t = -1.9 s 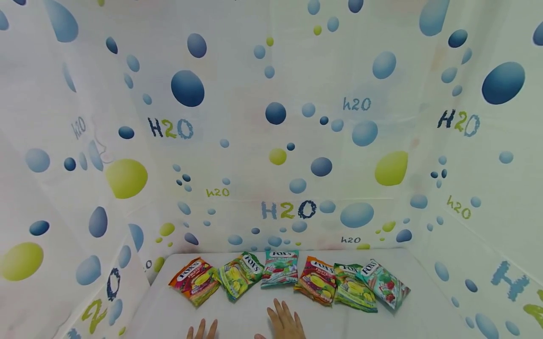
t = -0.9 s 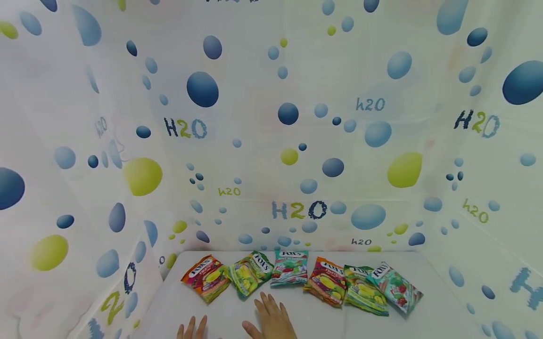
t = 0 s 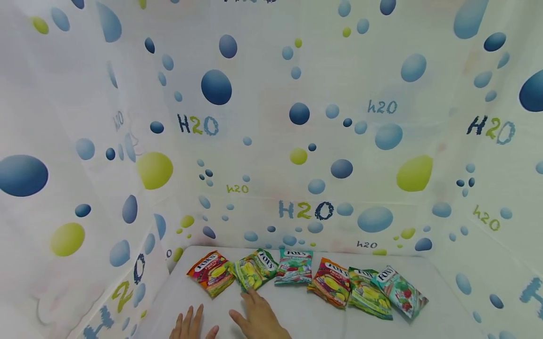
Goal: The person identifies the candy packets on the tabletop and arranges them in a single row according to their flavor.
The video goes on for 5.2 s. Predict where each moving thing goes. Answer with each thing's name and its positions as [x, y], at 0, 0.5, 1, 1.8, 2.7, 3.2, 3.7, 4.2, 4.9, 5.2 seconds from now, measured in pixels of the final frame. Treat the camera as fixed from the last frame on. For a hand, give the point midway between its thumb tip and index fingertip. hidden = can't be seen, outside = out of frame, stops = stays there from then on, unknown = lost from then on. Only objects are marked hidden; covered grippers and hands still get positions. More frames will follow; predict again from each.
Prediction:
left hand: [206, 319] [205, 314] [206, 309] [208, 301] [211, 296] [210, 293] [200, 290] [192, 293] [190, 287] [189, 286]
right hand: [229, 303] [220, 301] [216, 296] [213, 286] [213, 276] [218, 272] [223, 279] [222, 286] stops

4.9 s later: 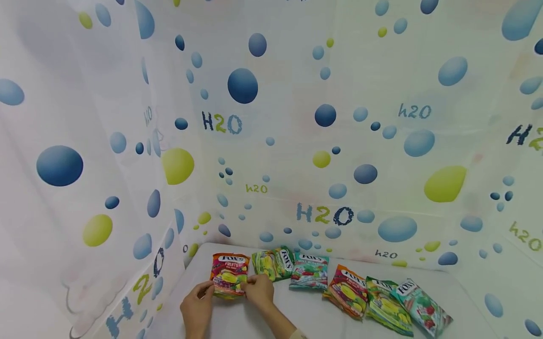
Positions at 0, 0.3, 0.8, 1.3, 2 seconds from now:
red-orange Fox's Fruits candy packet: [230, 275] [232, 276] [233, 279] [236, 289] [236, 300]
left hand: [205, 284] [204, 283] [204, 284] [207, 291] [208, 303]
right hand: [235, 284] [236, 284] [238, 288] [241, 298] [241, 309]

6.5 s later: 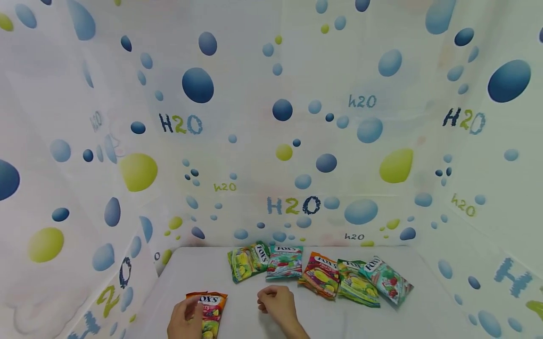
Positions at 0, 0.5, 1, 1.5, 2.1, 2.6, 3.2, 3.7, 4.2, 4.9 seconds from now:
left hand: [193, 301] [221, 293] [240, 288] [259, 284] [276, 281] [288, 280] [294, 279] stops
right hand: [252, 295] [273, 287] [289, 285] [306, 280] [325, 274] [325, 278] [328, 282] [333, 280] stops

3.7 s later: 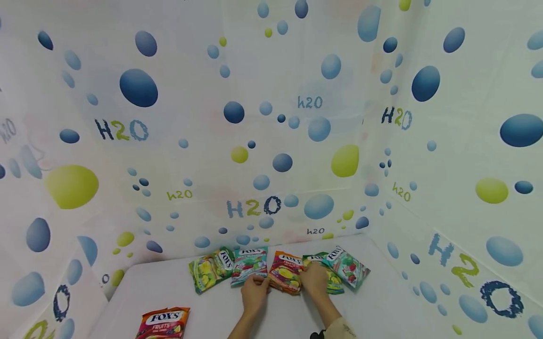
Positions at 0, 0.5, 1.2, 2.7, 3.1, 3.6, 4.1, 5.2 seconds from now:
red-orange Fox's Fruits candy packet: [286, 272] [286, 272] [286, 272] [280, 264] [276, 263] [269, 265] [262, 269] [242, 287]
left hand: [259, 279] [261, 280] [262, 281] [256, 276] [252, 275] [245, 279] [236, 283] [213, 305]
right hand: [297, 276] [295, 276] [295, 274] [289, 261] [285, 261] [279, 262] [272, 265] [252, 282]

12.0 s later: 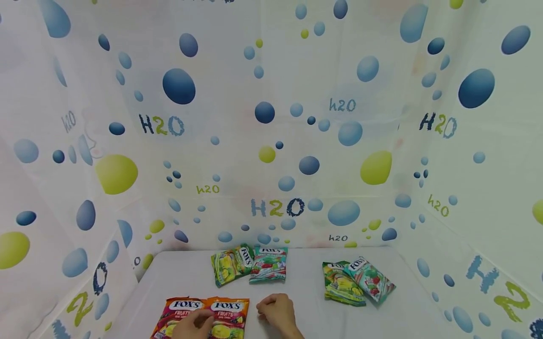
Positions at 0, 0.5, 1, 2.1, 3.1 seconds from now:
left hand: [209, 318] [220, 309] [228, 303] [239, 286] [244, 281]
right hand: [253, 305] [258, 299] [263, 297] [282, 280] [279, 267]

